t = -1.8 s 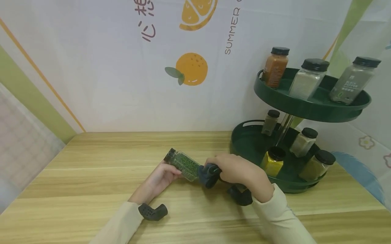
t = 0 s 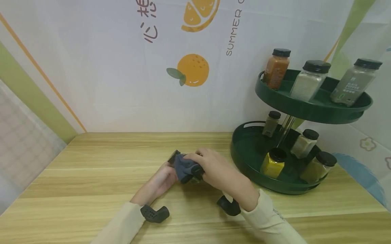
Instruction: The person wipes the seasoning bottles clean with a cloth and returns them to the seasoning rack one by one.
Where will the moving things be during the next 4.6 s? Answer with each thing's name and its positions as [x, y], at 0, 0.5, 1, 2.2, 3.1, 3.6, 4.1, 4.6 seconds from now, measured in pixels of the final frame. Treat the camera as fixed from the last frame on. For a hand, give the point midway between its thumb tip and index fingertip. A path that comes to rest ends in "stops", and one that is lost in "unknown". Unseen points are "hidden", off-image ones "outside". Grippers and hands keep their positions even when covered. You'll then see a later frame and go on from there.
green herb seasoning bottle with black cap: [176, 160] [183, 164] [181, 165] [186, 169] [184, 170] [184, 169] [183, 172] [182, 165]
dark blue cleaning cloth: [188, 169] [210, 174] [210, 157] [208, 174] [191, 163] [210, 177] [189, 169] [199, 177]
left hand: [180, 169] [180, 164] [180, 161] [185, 170] [182, 168] [183, 168] [183, 170] [183, 166]
right hand: [191, 167] [211, 171] [210, 153] [210, 170] [190, 163] [213, 172] [192, 164] [203, 172]

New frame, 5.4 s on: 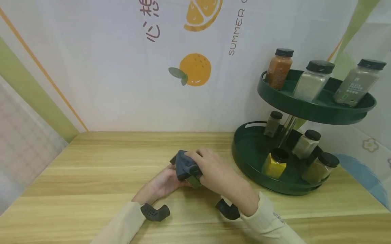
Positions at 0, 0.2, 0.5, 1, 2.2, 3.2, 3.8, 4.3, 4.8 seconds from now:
green herb seasoning bottle with black cap: [188, 175] [185, 169] [185, 167] [187, 169] [187, 166] [184, 163] [176, 155] stops
dark blue cleaning cloth: [188, 167] [194, 168] [205, 171] [197, 160] [198, 160] [212, 172] [196, 160] [199, 172] [204, 160]
left hand: [186, 168] [186, 168] [186, 166] [187, 168] [187, 163] [182, 157] [173, 151] stops
right hand: [191, 164] [196, 166] [209, 172] [199, 158] [202, 159] [215, 171] [196, 161] [202, 171] [204, 158]

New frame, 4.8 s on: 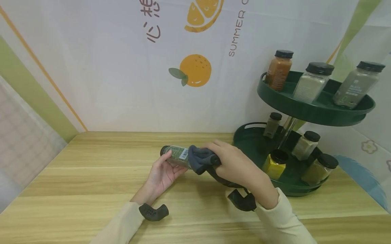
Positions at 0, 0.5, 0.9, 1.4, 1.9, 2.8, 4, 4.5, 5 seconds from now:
dark blue cleaning cloth: [203, 161] [193, 158] [198, 167] [197, 153] [197, 159] [207, 149] [208, 163] [202, 159] [204, 167]
right hand: [204, 158] [189, 157] [199, 165] [196, 151] [195, 156] [203, 145] [208, 161] [198, 155] [205, 167]

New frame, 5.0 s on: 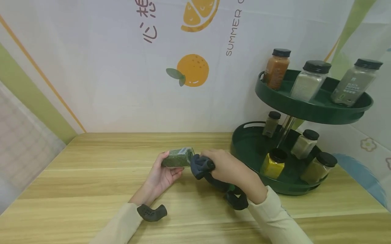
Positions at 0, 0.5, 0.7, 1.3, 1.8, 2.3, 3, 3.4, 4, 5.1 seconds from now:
dark blue cleaning cloth: [203, 167] [206, 153] [200, 159] [202, 170] [203, 153] [199, 160] [201, 156] [203, 150] [206, 156] [210, 156]
left hand: [170, 155] [173, 156] [174, 157] [166, 151] [174, 163] [169, 158] [179, 165] [179, 166] [176, 164] [176, 165]
right hand: [204, 168] [201, 151] [196, 155] [203, 170] [200, 150] [196, 159] [200, 153] [197, 147] [206, 154] [210, 153]

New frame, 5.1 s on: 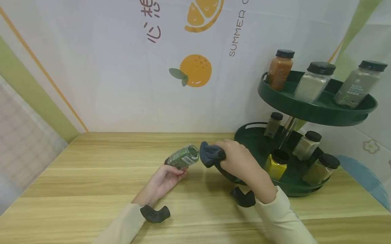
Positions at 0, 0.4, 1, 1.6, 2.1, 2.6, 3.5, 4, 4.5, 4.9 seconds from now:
dark blue cleaning cloth: [212, 156] [199, 158] [203, 157] [208, 162] [206, 151] [203, 158] [208, 147] [205, 161] [211, 151] [210, 149]
right hand: [212, 154] [197, 156] [199, 156] [208, 159] [202, 149] [201, 156] [206, 146] [205, 161] [208, 150] [206, 146]

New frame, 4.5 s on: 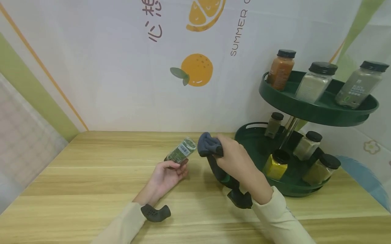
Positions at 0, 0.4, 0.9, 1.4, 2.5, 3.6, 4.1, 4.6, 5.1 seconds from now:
green herb seasoning bottle with black cap: [181, 152] [187, 157] [185, 162] [184, 156] [178, 154] [166, 146] [174, 143] [209, 139] [243, 141]
dark blue cleaning cloth: [211, 150] [211, 149] [210, 156] [213, 163] [212, 168] [202, 182] [208, 178] stops
left hand: [177, 161] [185, 165] [179, 166] [179, 164] [172, 154] [169, 141] [176, 137] [208, 135] [244, 138]
right hand: [209, 149] [206, 145] [205, 154] [214, 161] [204, 162] [198, 167] [234, 160] [241, 168] [242, 166]

